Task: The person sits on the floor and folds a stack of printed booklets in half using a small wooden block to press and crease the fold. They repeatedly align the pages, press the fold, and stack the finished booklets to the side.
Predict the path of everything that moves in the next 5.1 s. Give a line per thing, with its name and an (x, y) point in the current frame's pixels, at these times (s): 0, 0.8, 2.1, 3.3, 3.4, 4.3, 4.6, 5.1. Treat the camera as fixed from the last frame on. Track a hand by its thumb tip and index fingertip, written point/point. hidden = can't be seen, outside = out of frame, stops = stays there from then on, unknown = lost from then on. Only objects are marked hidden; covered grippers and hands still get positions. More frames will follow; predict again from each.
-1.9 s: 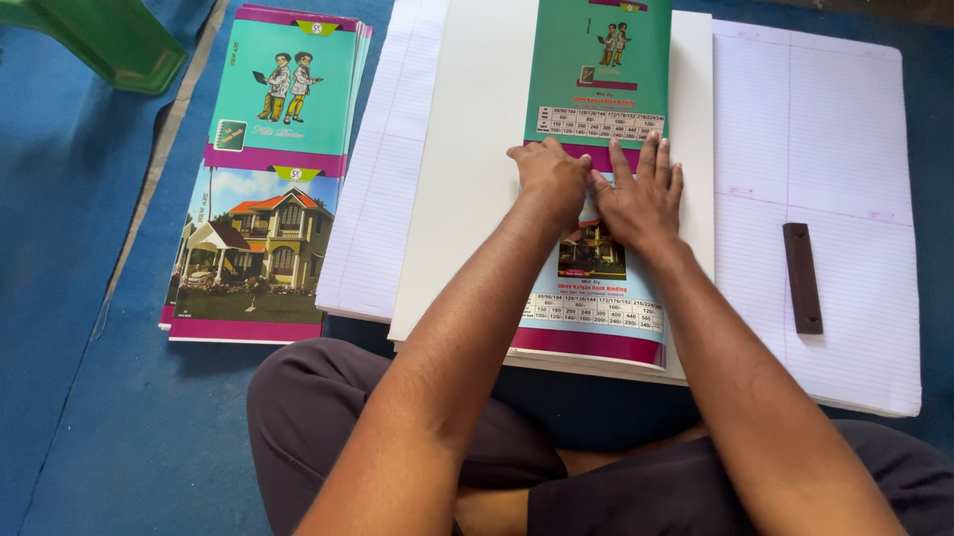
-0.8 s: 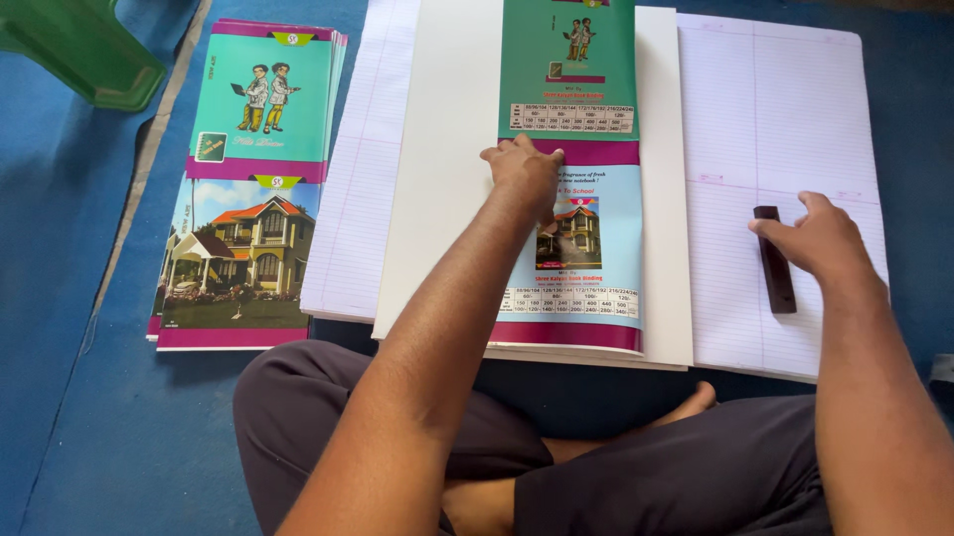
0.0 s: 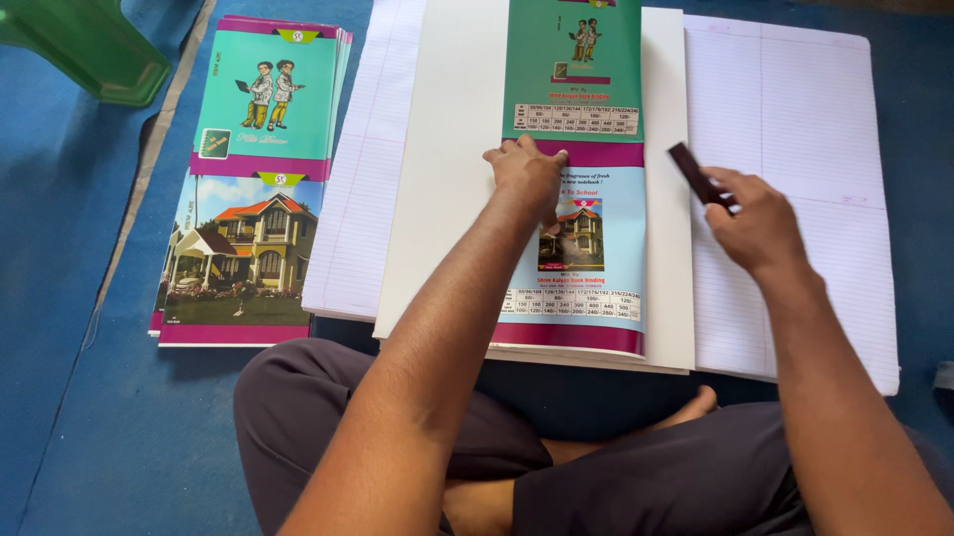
dark brown wooden block: (704, 182) (631, 198) (652, 128) (657, 72) (658, 67) (657, 29) (658, 15) (660, 33)
folded teal and magenta booklet cover: (575, 158) (581, 160) (589, 171) (596, 184) (596, 186) stops
left hand: (552, 239)/(563, 155) (556, 240)/(570, 156) (565, 257)/(581, 169) (569, 269)/(584, 181) (570, 273)/(584, 183) (574, 291)/(585, 195) (574, 289)/(584, 194) (575, 280)/(587, 187)
right hand: (713, 212)/(706, 171) (649, 224)/(628, 213) (651, 146)/(650, 150) (656, 94)/(655, 94) (656, 92)/(656, 93) (658, 54)/(654, 57) (657, 35)/(661, 44) (671, 64)/(664, 53)

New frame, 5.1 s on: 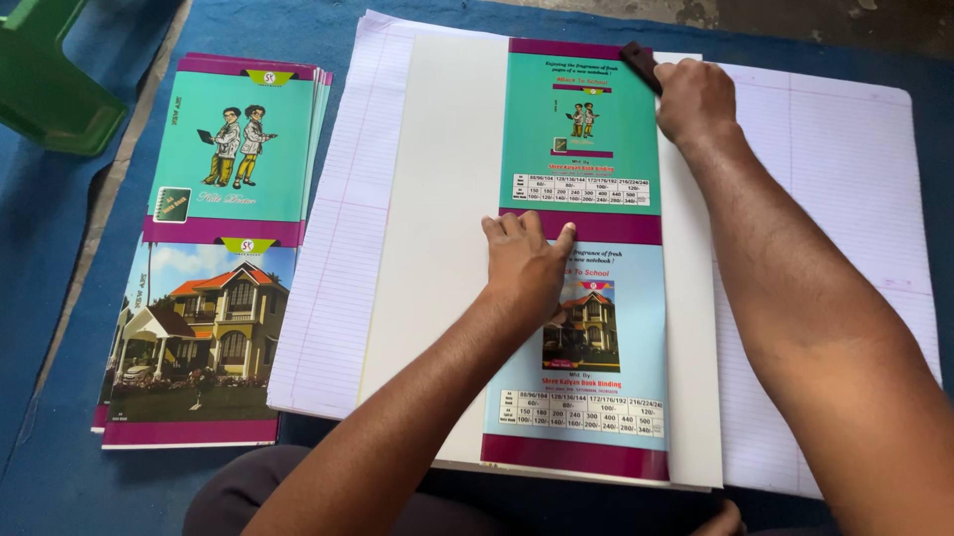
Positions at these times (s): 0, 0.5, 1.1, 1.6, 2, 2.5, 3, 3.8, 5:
dark brown wooden block: (645, 69) (645, 113) (635, 150) (634, 193) (639, 222) (638, 242) (644, 263) (653, 318) (652, 391)
folded teal and magenta booklet cover: (581, 231) (585, 215) (577, 173) (577, 168) (580, 163) (583, 158) (583, 157) (587, 155) (591, 153)
left hand: (554, 322)/(568, 224) (555, 300)/(571, 210) (553, 265)/(555, 177) (558, 255)/(549, 169) (560, 251)/(551, 162) (563, 243)/(550, 157) (564, 236)/(551, 152) (571, 238)/(553, 151) (573, 233)/(546, 160)
right hand: (663, 89)/(656, 77) (669, 127)/(654, 110) (666, 156)/(638, 133) (659, 188)/(632, 173) (661, 218)/(629, 195) (659, 233)/(629, 213) (657, 249)/(629, 231) (653, 291)/(629, 277) (673, 359)/(634, 334)

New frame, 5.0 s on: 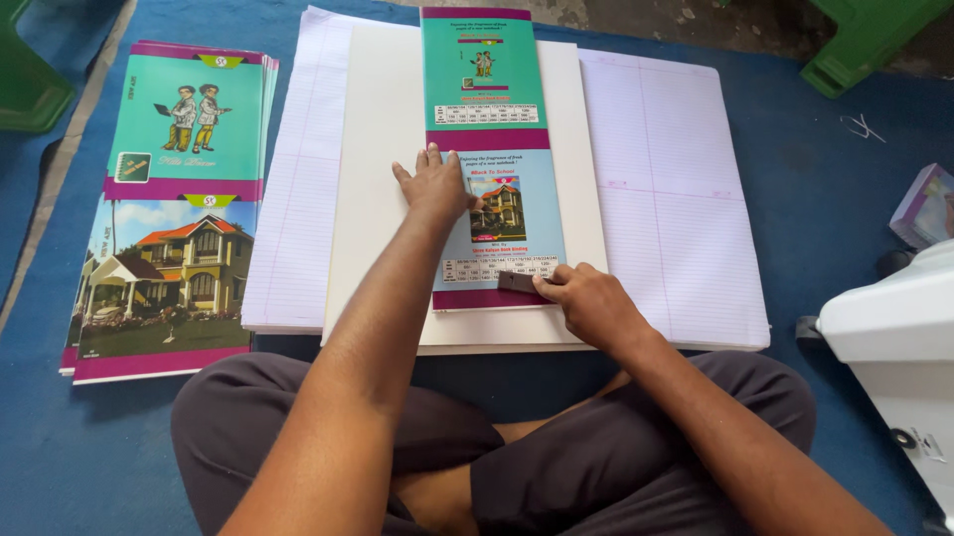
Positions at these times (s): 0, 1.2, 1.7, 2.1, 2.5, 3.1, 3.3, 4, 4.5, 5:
dark brown wooden block: (531, 284) (553, 257) (625, 228) (634, 232) (627, 243) stops
folded teal and magenta booklet cover: (489, 141) (482, 144) (480, 143) (479, 149) (479, 150) (478, 148) (478, 147) (477, 130) (466, 128) (441, 132)
left hand: (482, 210)/(453, 150) (487, 224)/(478, 198) (485, 225)/(475, 198) (481, 232)/(473, 206) (480, 232)/(472, 206) (478, 232)/(471, 205) (477, 228)/(469, 204) (563, 208)/(495, 165) (525, 198)/(475, 155) (472, 169)/(444, 132)
right hand: (566, 296)/(535, 280) (565, 277)/(551, 253) (621, 250)/(626, 227) (627, 255)/(637, 235) (574, 241)/(585, 218) (543, 247)/(544, 232) (538, 247)/(532, 237) (543, 234)/(531, 211) (556, 221)/(530, 200) (569, 208)/(541, 210)

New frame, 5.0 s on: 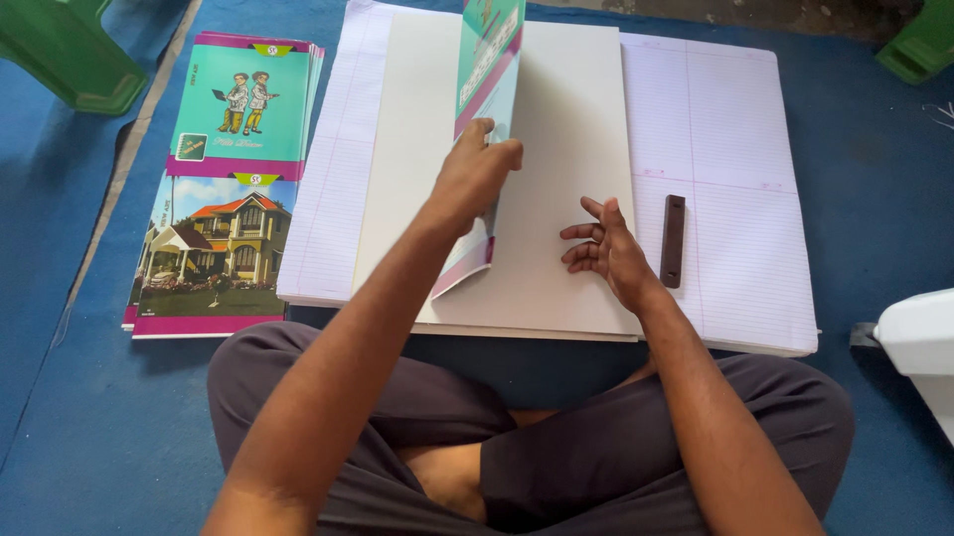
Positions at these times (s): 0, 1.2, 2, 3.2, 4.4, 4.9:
dark brown wooden block: (674, 241) (674, 241) (674, 241) (674, 241) (687, 230) (696, 217)
folded teal and magenta booklet cover: (486, 119) (380, 111) (366, 114) (235, 175) (235, 166) (235, 166)
left hand: (515, 157)/(489, 120) (319, 154)/(315, 129) (305, 184)/(287, 146) (159, 228)/(150, 193) (393, 190)/(377, 167) (425, 234)/(392, 191)
right hand: (615, 201)/(586, 204) (604, 207)/(590, 206) (610, 213)/(601, 210) (605, 222)/(609, 210) (695, 254)/(717, 228) (678, 235)/(701, 214)

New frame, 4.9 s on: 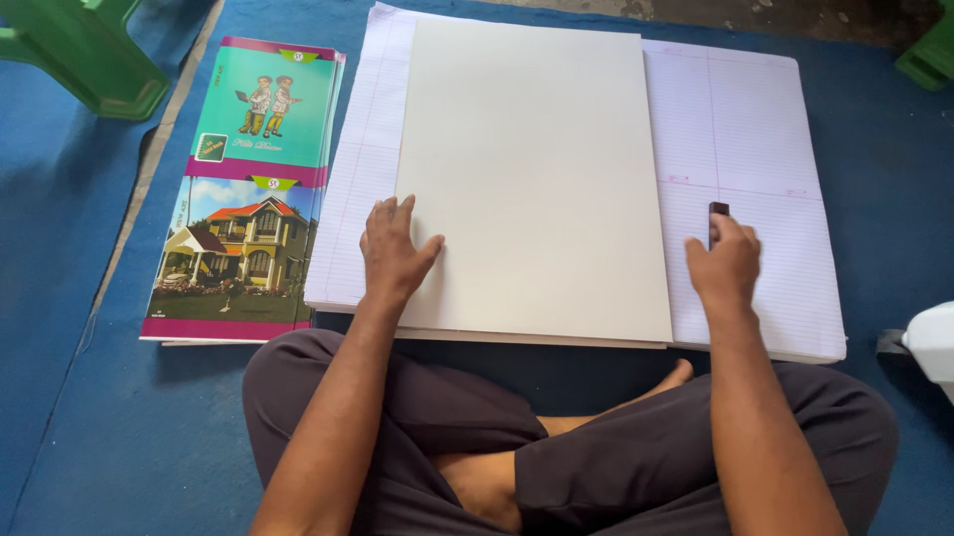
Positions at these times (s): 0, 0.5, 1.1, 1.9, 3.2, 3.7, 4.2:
white-backed printed cover sheet: (529, 171) (529, 171) (534, 170) (537, 169) (568, 175) (575, 179) (582, 177)
left hand: (440, 240)/(407, 197) (453, 241)/(397, 196) (441, 230)/(393, 197) (394, 213)/(392, 206) (431, 230)/(431, 208) (458, 228)/(458, 207) (471, 230)/(461, 211)
right hand: (690, 241)/(713, 219) (639, 243)/(659, 240) (653, 236)/(661, 224) (672, 232)/(672, 219) (715, 198)/(704, 184) (660, 203)/(670, 170) (595, 226)/(616, 182)

